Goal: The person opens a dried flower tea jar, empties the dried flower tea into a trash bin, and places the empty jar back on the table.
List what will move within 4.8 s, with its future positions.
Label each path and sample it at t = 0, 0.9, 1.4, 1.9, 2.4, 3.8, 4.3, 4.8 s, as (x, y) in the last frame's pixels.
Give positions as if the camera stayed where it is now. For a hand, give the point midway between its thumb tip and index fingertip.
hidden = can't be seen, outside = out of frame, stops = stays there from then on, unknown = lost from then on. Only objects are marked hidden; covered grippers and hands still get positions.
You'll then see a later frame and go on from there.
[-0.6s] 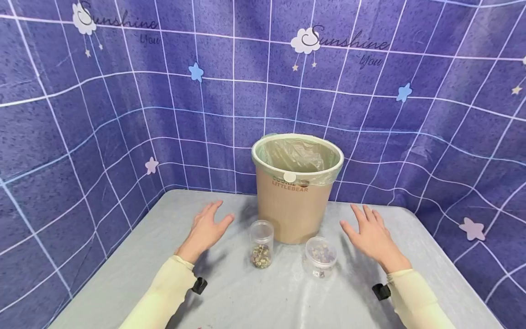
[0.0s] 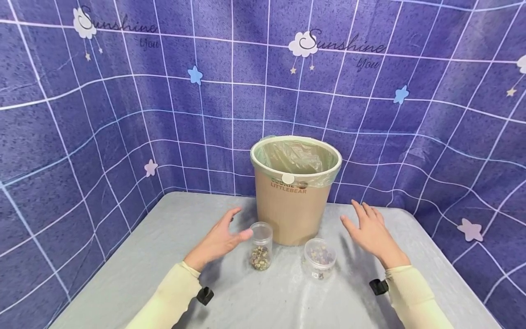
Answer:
tall clear lidded jar of dried flower tea: (261, 247) (261, 245) (261, 245) (261, 245) (261, 245) (263, 219) (259, 202) (259, 199)
left hand: (240, 219) (260, 245) (263, 248) (263, 249) (262, 249) (265, 227) (261, 212) (259, 210)
right hand: (343, 208) (339, 207) (335, 210) (334, 210) (334, 209) (330, 205) stops

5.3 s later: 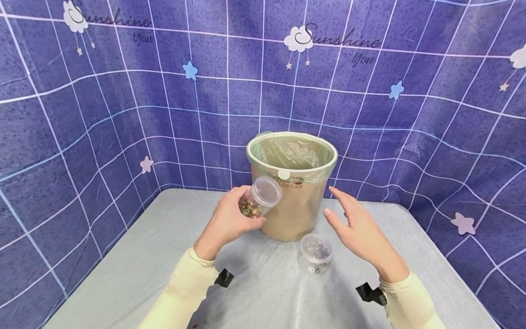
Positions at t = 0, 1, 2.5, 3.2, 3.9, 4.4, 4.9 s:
tall clear lidded jar of dried flower tea: (260, 198) (272, 209) (282, 219) (286, 224) stops
left hand: (255, 207) (262, 217) (269, 226) (274, 232) (273, 236) stops
right hand: (322, 199) (318, 200) (300, 209) (293, 215) (291, 218) stops

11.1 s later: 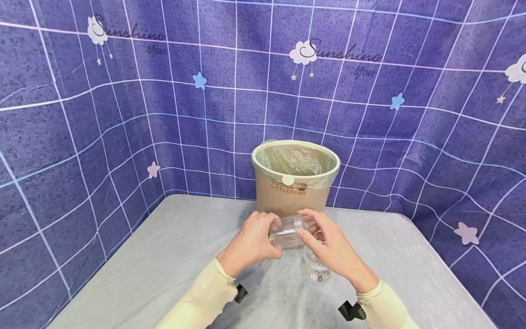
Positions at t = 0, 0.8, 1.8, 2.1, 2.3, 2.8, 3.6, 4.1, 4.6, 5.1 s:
right hand: (292, 224) (292, 225) (292, 226) (292, 227) (292, 227) (291, 229) (293, 230) stops

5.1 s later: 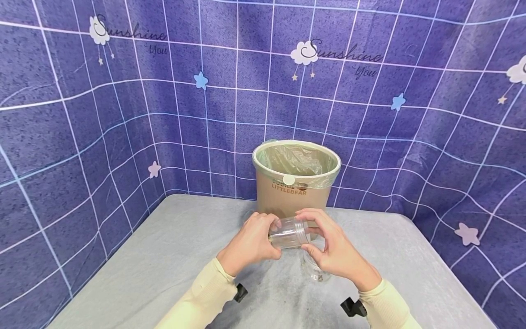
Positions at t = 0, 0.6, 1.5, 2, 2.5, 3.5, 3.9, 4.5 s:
right hand: (295, 233) (292, 230) (293, 225) stops

